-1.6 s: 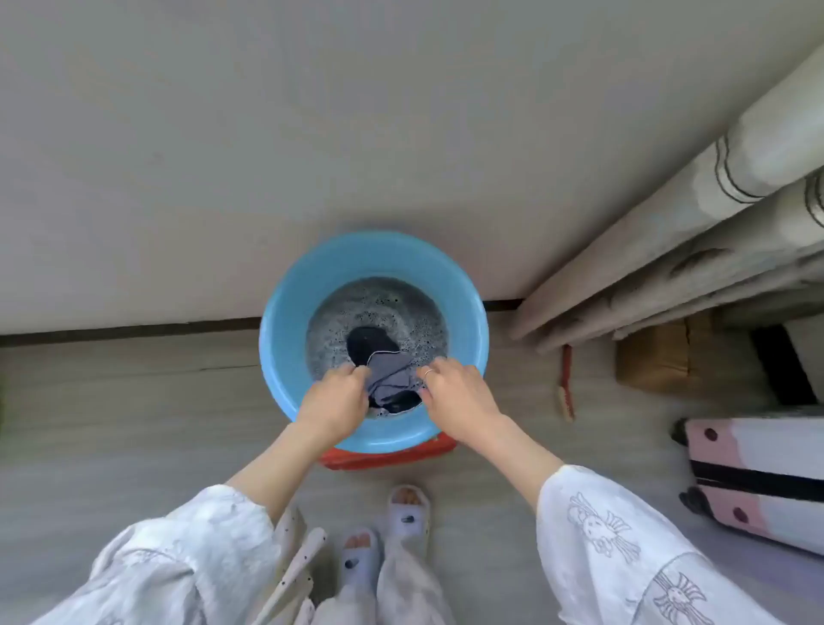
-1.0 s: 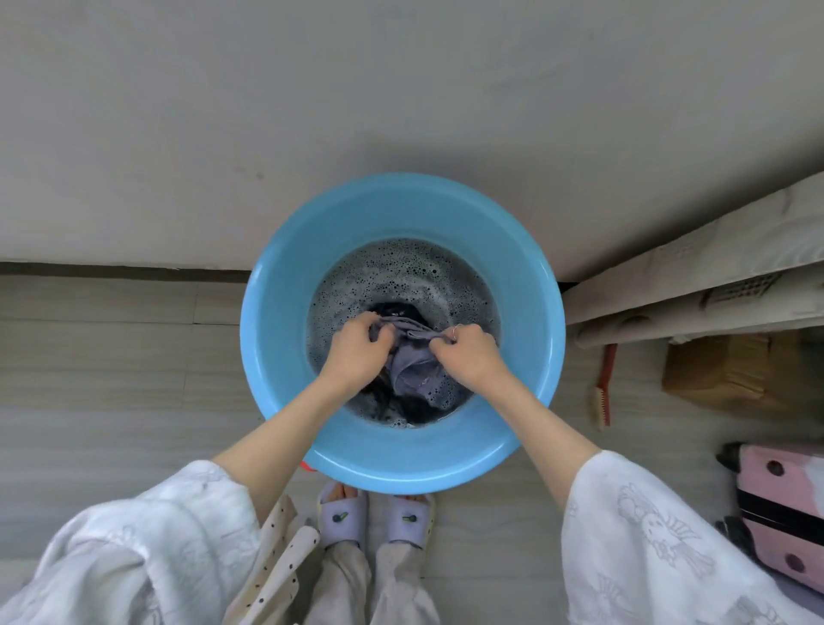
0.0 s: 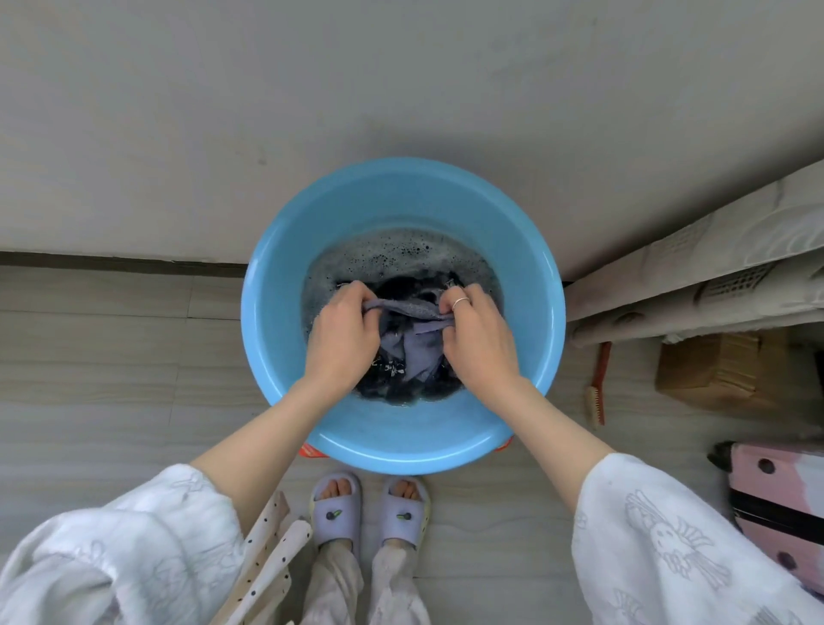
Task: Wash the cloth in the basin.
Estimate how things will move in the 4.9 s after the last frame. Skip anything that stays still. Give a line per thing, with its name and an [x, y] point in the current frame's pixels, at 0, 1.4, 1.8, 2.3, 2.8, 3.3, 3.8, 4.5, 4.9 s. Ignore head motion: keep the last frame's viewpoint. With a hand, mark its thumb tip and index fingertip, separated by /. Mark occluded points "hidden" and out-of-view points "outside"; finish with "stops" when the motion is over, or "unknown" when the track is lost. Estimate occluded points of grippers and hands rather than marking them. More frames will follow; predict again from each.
purple cleaning cloth: [412, 331] [393, 331] [408, 340] [395, 334] [417, 325] [421, 329] [410, 343] [396, 341] [419, 316]
left hand: [368, 303]/[372, 303] [370, 323]/[387, 323] [385, 333]/[408, 325] [356, 311]/[397, 298] [380, 327]/[415, 288] [372, 338]/[427, 296] [377, 328]/[375, 336] [386, 361]/[378, 361] [386, 329]/[402, 277]
right hand: [462, 321]/[447, 304] [407, 340]/[398, 336] [431, 294]/[408, 313] [363, 359]/[366, 355] [418, 362]/[400, 343] [416, 373]/[401, 355] [393, 386]/[414, 366] [408, 314]/[398, 302] [432, 358]/[444, 351]

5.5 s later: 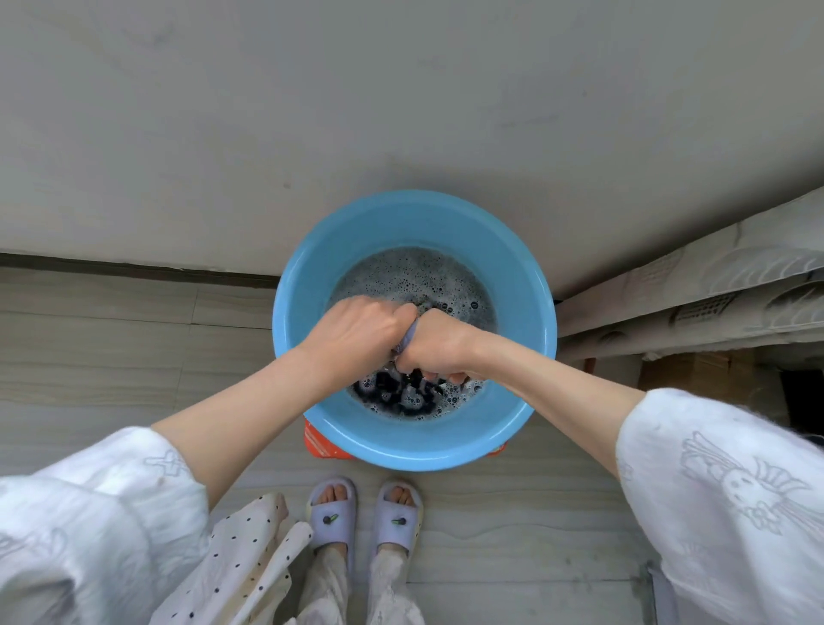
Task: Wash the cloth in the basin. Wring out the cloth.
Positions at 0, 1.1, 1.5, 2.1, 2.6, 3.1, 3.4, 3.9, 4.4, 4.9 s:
purple cleaning cloth: [408, 338] [414, 314] [415, 310] [474, 304] hidden hidden hidden hidden hidden hidden
left hand: [377, 340]/[392, 324] [412, 341]/[398, 329] [418, 345]/[399, 324] [443, 283]/[461, 304] unknown
right hand: [405, 366]/[417, 363] [420, 289]/[419, 282] [422, 287]/[423, 277] [437, 350]/[486, 310] unknown

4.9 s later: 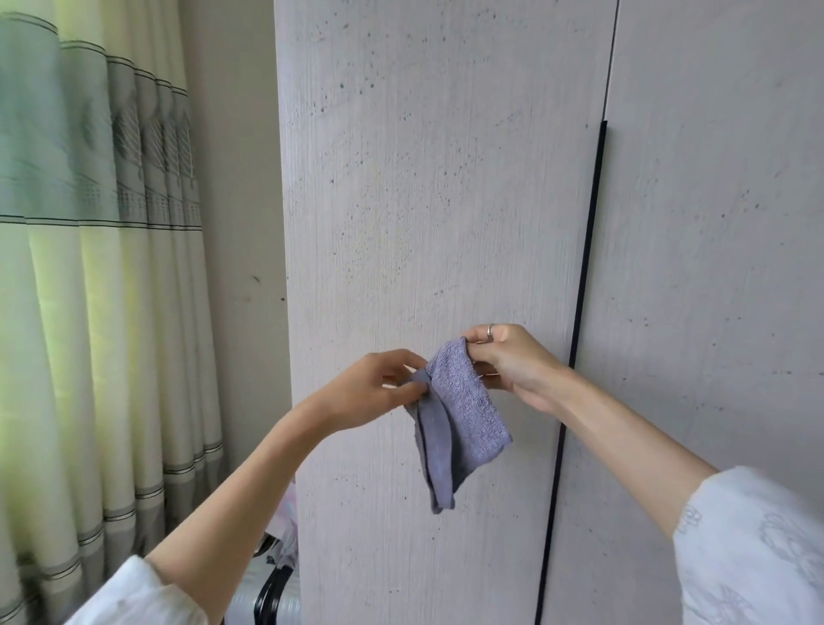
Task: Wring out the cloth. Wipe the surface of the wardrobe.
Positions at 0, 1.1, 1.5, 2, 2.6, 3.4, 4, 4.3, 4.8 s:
purple cleaning cloth: [456, 416] [423, 403] [442, 312] [508, 35] outside outside outside outside outside
left hand: [429, 383]/[435, 375] [405, 355]/[419, 348] [426, 291]/[454, 296] [347, 106]/[360, 81] [278, 69]/[295, 83] [278, 62]/[283, 64] [278, 63]/[291, 65] [277, 60]/[291, 61] [280, 60]/[294, 50]
right hand: [459, 354]/[452, 352] [423, 403]/[425, 393] [451, 292]/[428, 291] [497, 50]/[509, 12] outside outside outside outside outside

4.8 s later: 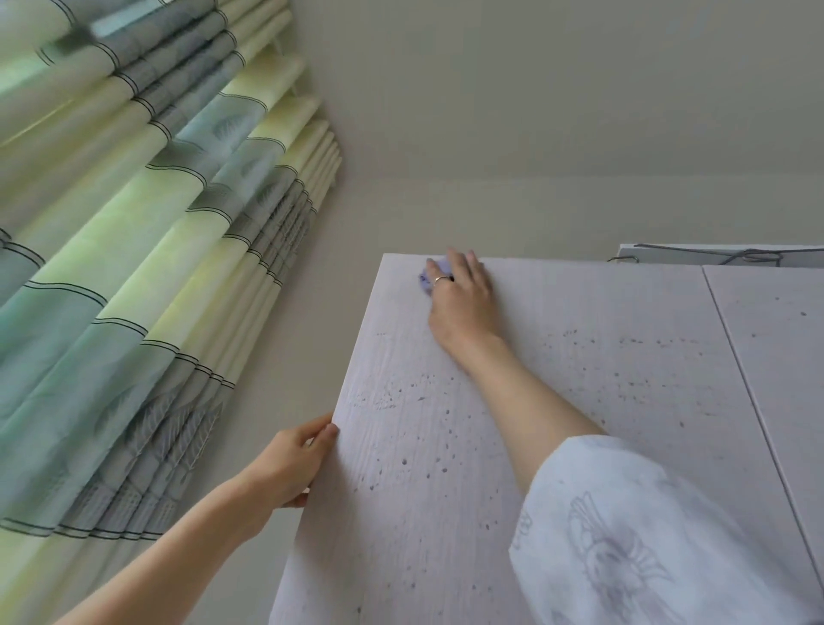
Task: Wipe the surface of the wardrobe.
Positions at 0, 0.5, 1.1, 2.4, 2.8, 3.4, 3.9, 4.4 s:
purple cleaning cloth: [434, 276] [422, 288] [403, 372] [575, 340] [664, 285] [679, 308] [708, 377] [649, 379]
left hand: [336, 417]/[355, 409] [334, 416]/[352, 412] [330, 420]/[347, 411] [329, 425]/[333, 411] [327, 424]/[332, 411] [325, 430]/[329, 418] [311, 472]/[319, 452] [303, 506]/[314, 485]
right hand: [446, 282]/[435, 249] [428, 295]/[408, 276] [401, 383]/[382, 372] [579, 347]/[561, 332] [668, 283]/[659, 262] [683, 303]/[680, 285] [698, 374]/[710, 345] [645, 372]/[671, 341]

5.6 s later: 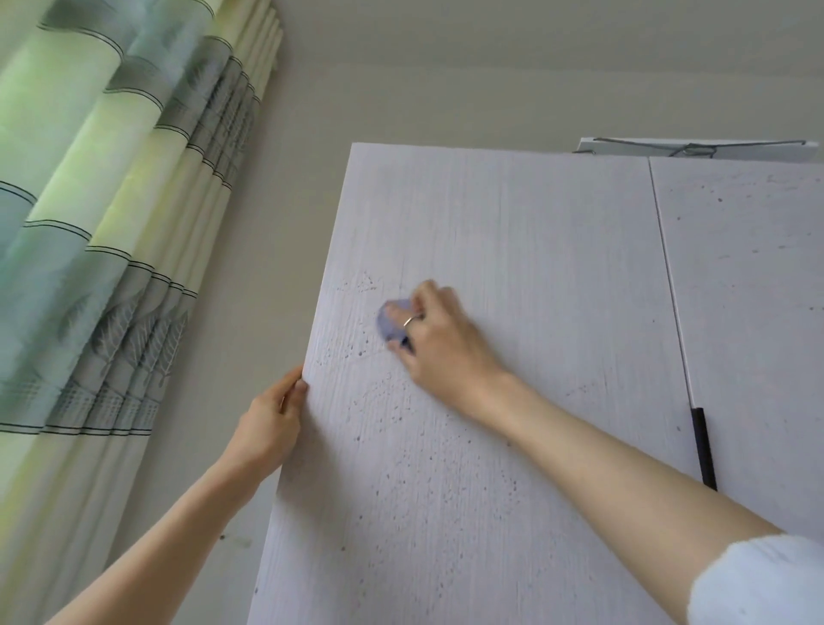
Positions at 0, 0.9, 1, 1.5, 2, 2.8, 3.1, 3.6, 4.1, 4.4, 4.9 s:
purple cleaning cloth: [397, 323] [358, 268] [323, 323] [328, 273] [347, 326] [329, 524] [410, 319] [451, 329] [481, 404] [509, 397] [574, 359]
left hand: [301, 376]/[317, 360] [301, 379]/[325, 358] [302, 381]/[325, 360] [298, 388]/[320, 372] [276, 435]/[306, 445] [274, 454]/[303, 443] [286, 454]/[304, 438] [284, 453]/[300, 433] [283, 459]/[303, 443] [282, 458]/[299, 445] [281, 460]/[289, 448]
right hand: [397, 345]/[400, 320] [358, 266]/[356, 266] [323, 322]/[324, 317] [331, 274]/[322, 269] [360, 328]/[353, 322] [382, 562]/[344, 537] [420, 324]/[417, 301] [444, 333]/[445, 310] [486, 431]/[481, 405] [514, 422]/[506, 390] [597, 366]/[576, 337]

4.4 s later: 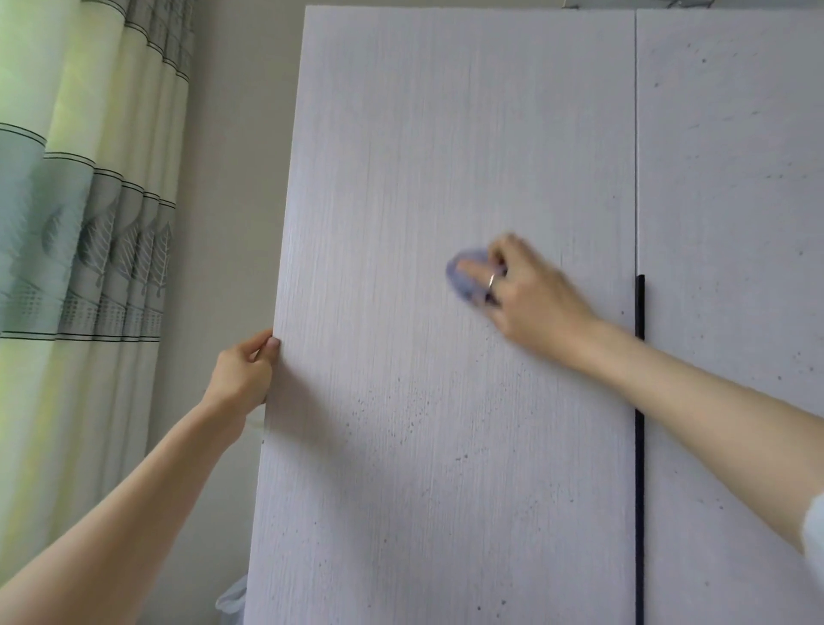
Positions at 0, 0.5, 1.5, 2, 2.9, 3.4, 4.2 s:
purple cleaning cloth: [472, 276] [534, 238] [566, 349] [599, 140] [569, 348] [529, 348] [401, 419]
left hand: [273, 338]/[288, 329] [272, 340]/[280, 332] [270, 351]/[274, 336] [267, 356]/[277, 344] [269, 380]/[274, 360] [265, 423]/[268, 402] [263, 437]/[271, 412]
right hand: [476, 297]/[470, 269] [554, 242]/[538, 217] [581, 360]/[577, 344] [625, 151]/[606, 116] [575, 365]/[567, 329] [527, 359]/[527, 327] [420, 426]/[399, 400]

